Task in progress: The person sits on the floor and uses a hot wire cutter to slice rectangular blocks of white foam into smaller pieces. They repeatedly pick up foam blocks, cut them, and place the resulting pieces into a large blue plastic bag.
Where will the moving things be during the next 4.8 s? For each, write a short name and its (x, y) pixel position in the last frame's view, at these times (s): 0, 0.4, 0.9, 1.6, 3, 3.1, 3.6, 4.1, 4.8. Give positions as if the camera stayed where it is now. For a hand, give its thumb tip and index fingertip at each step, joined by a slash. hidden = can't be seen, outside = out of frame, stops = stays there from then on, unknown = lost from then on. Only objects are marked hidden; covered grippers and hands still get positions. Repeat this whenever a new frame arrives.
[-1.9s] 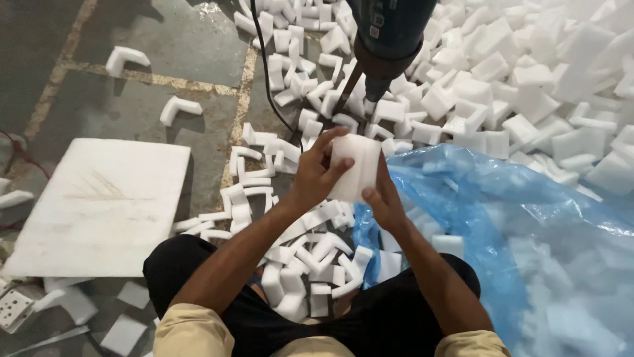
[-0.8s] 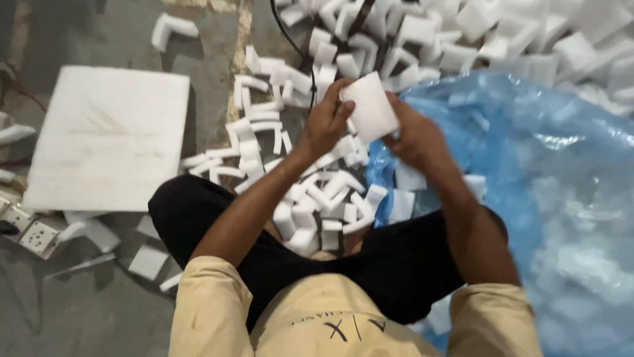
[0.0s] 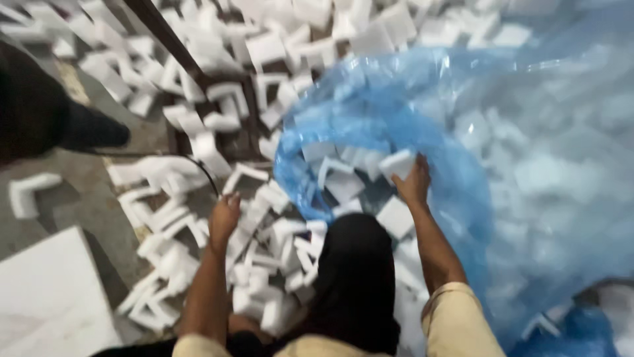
white L-shaped foam piece: (250, 215) (264, 200) (207, 202) (199, 169) (209, 129) (205, 119) (222, 150) (241, 182) hidden
white foam block: (398, 165) (384, 169) (264, 181) (226, 133) (232, 126) (225, 109) (240, 147) (254, 178) hidden
left hand: (238, 192)/(232, 190) (256, 213)/(254, 181) (210, 215)/(179, 180) (181, 156)/(169, 128) (186, 109)/(171, 87) (165, 84)/(146, 62) (210, 147)/(189, 125) (230, 203)/(215, 186) (248, 242)/(247, 226)
right hand: (388, 173)/(413, 149) (390, 167)/(404, 155) (268, 147)/(251, 133) (240, 132)/(216, 107) (253, 112)/(225, 119) (245, 90)/(210, 102) (251, 169)/(253, 122) (271, 184)/(260, 161) (403, 218)/(406, 216)

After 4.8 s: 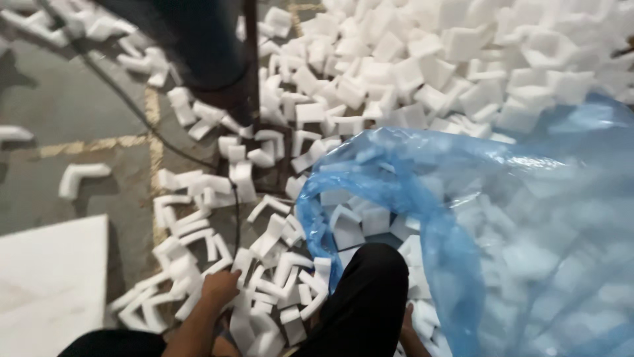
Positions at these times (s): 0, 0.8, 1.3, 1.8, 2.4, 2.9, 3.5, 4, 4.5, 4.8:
white L-shaped foam piece: (241, 268) (260, 228) (236, 238) (238, 194) (244, 193) (235, 218) (231, 151) (244, 209) hidden hidden
white foam block: hidden (412, 219) (271, 224) (259, 170) (261, 195) (251, 214) (252, 152) (257, 210) hidden hidden
left hand: (235, 290)/(238, 274) (250, 228)/(244, 202) (245, 256)/(220, 209) (220, 180)/(220, 150) (248, 214)/(245, 178) (235, 219)/(218, 187) (193, 109)/(202, 95) (228, 194)/(225, 175) (221, 296)/(228, 265) (228, 284)/(218, 251)
right hand: (392, 294)/(395, 292) (432, 243)/(433, 221) (277, 212)/(278, 187) (273, 172)/(260, 144) (262, 215)/(268, 169) (255, 244)/(259, 184) (268, 135)/(235, 136) (249, 237)/(263, 179) (465, 175)/(451, 171) (387, 271)/(395, 256)

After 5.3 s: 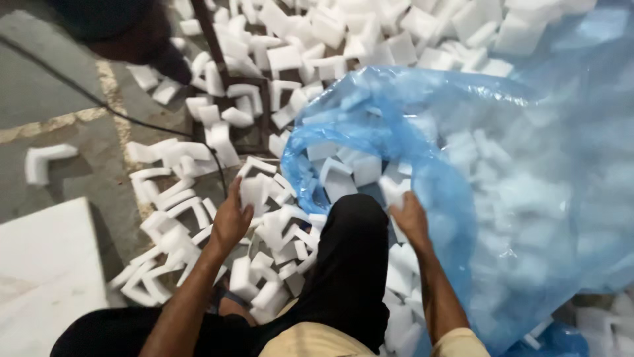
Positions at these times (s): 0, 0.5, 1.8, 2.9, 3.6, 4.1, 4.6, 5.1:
white L-shaped foam piece: (252, 195) (211, 171) (238, 176) (199, 101) (244, 162) hidden hidden hidden
white foam block: (394, 191) (238, 169) (254, 165) (228, 100) (258, 156) hidden hidden hidden
white L-shaped foam piece: hidden hidden hidden hidden hidden hidden (275, 218) (219, 153)
white foam block: hidden hidden hidden hidden hidden hidden (398, 214) (281, 141)
left hand: (251, 207)/(238, 178) (203, 187)/(195, 149) (226, 185)/(225, 144) (170, 64)/(152, 43) (235, 164)/(220, 145) (271, 215)/(258, 196) (272, 222)/(267, 208) (215, 172)/(188, 144)
right hand: (392, 203)/(404, 195) (251, 221)/(239, 150) (255, 201)/(255, 132) (251, 82)/(215, 88) (271, 184)/(259, 138) (412, 167)/(411, 157) (392, 216)/(410, 199) (279, 165)/(280, 124)

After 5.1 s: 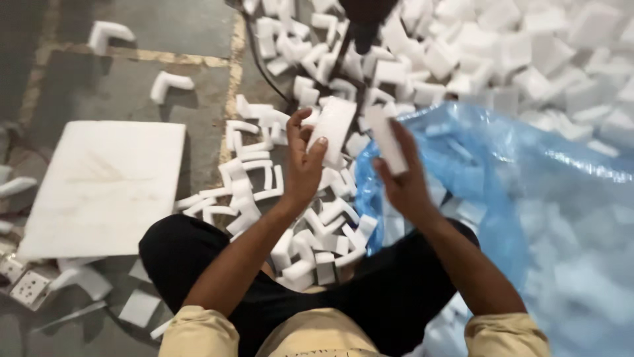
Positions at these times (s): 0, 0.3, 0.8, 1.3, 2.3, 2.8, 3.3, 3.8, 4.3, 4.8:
white L-shaped foam piece: (332, 131) (323, 141) (339, 118) (347, 120) (337, 74) (333, 130) hidden hidden hidden hidden
white foam block: (387, 142) (344, 140) (365, 110) (362, 121) (357, 84) (347, 132) hidden hidden hidden hidden
white L-shaped foam piece: hidden hidden hidden hidden hidden hidden hidden (316, 210) (354, 156) (321, 141)
white foam block: hidden hidden hidden hidden hidden hidden hidden (443, 279) (487, 178) (343, 142)
left hand: (322, 145)/(310, 114) (316, 155)/(308, 119) (328, 106)/(332, 78) (339, 132)/(340, 97) (332, 36)/(323, 5) (331, 128)/(321, 105) (309, 222)/(319, 207) (311, 225)/(304, 212) (347, 169)/(345, 133) (318, 150)/(313, 121)
right hand: (378, 161)/(392, 127) (343, 166)/(350, 119) (379, 122)/(359, 101) (361, 150)/(371, 103) (385, 73)/(344, 64) (343, 160)/(354, 116) (519, 191)/(513, 181) (443, 267)/(454, 263) (515, 186)/(524, 160) (352, 150)/(351, 119)

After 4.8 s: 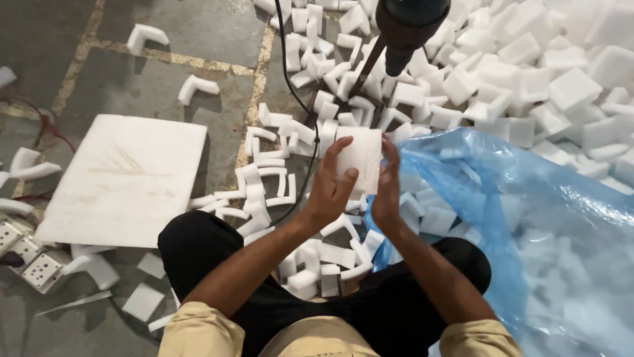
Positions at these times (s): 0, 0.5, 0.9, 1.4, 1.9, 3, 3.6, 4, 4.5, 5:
white L-shaped foam piece: (355, 159) (371, 132) (374, 122) (375, 154) (370, 110) hidden hidden hidden hidden hidden
white foam block: (374, 162) (397, 118) (393, 118) (393, 156) (394, 115) hidden hidden hidden hidden hidden
white L-shaped foam piece: hidden hidden hidden hidden hidden hidden hidden (329, 178) (376, 154) (362, 139)
white foam block: hidden hidden hidden hidden hidden hidden (464, 253) (463, 236) (468, 154) (384, 142)
left hand: (351, 168)/(348, 138) (364, 110)/(370, 87) (369, 118)/(373, 91) (374, 179)/(370, 133) (371, 86)/(368, 64) (344, 182)/(341, 169) (346, 190)/(348, 173) (329, 180)/(324, 148) (366, 158)/(372, 135) (360, 149)/(357, 123)
right hand: (384, 171)/(384, 139) (411, 133)/(387, 121) (395, 136)/(403, 103) (379, 187)/(401, 126) (407, 116)/(379, 103) (587, 150)/(566, 141) (450, 258)/(467, 252) (459, 257)/(470, 256) (453, 182)/(490, 153) (393, 154)/(394, 123)

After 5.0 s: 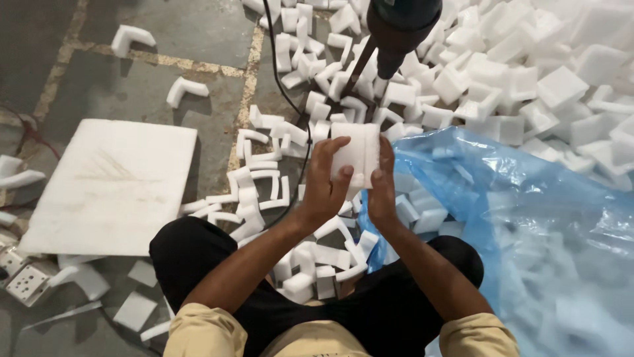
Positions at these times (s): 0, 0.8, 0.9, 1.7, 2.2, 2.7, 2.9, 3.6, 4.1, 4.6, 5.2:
white L-shaped foam piece: (349, 155) (365, 130) (360, 140) (355, 120) (356, 113) (415, 164) hidden hidden hidden hidden hidden
white foam block: (371, 156) (383, 113) (376, 134) (380, 123) (371, 115) (427, 163) hidden hidden hidden hidden hidden
white L-shaped foam piece: hidden hidden hidden hidden hidden (337, 226) (337, 226) (346, 225) (361, 162) (348, 161) (368, 120)
white foam block: hidden hidden hidden hidden hidden hidden hidden (428, 218) (461, 190) (368, 162) (390, 105)
left hand: (347, 165)/(343, 139) (355, 108)/(364, 82) (352, 134)/(364, 109) (355, 98)/(352, 77) (357, 97)/(351, 74) (337, 191)/(334, 180) (343, 227)/(343, 208) (344, 224)/(338, 208) (348, 175)/(349, 152) (348, 170)/(342, 138) (361, 87)/(363, 63)
right hand: (380, 169)/(382, 137) (393, 123)/(391, 93) (380, 152)/(386, 113) (398, 128)/(369, 114) (372, 133)/(382, 99) (456, 160)/(448, 170) (550, 187)/(536, 175) (425, 219)/(447, 217) (492, 190)/(484, 164) (380, 162)/(383, 133) (403, 105)/(397, 80)

